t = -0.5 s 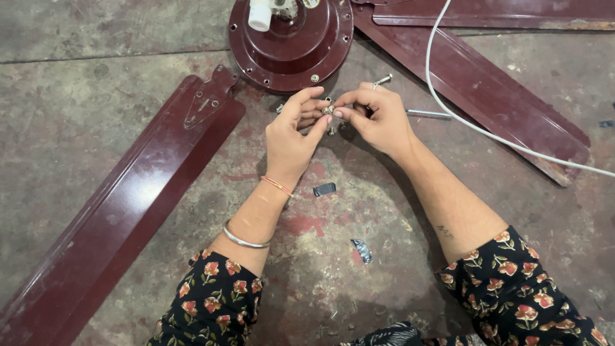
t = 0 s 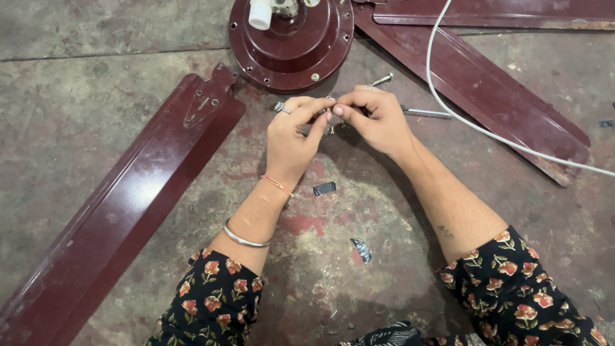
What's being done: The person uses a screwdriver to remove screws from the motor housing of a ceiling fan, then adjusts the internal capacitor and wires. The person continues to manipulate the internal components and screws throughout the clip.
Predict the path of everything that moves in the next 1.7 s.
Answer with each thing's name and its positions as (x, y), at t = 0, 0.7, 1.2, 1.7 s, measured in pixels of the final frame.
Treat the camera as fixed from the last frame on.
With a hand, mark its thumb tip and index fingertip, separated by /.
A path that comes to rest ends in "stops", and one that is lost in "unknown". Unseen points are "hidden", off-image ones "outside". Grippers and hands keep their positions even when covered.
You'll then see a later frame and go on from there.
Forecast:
small metal screw with washer: (328, 111) (282, 92) (284, 91) (288, 95)
small metal screw: hidden (306, 117) (306, 117) (319, 115)
left hand: (326, 112)/(328, 98) (288, 93)/(280, 84) (289, 92)/(281, 84) (294, 97)/(286, 83)
right hand: (337, 111)/(336, 109) (354, 94)/(351, 88) (330, 107)/(332, 98) (323, 116)/(324, 110)

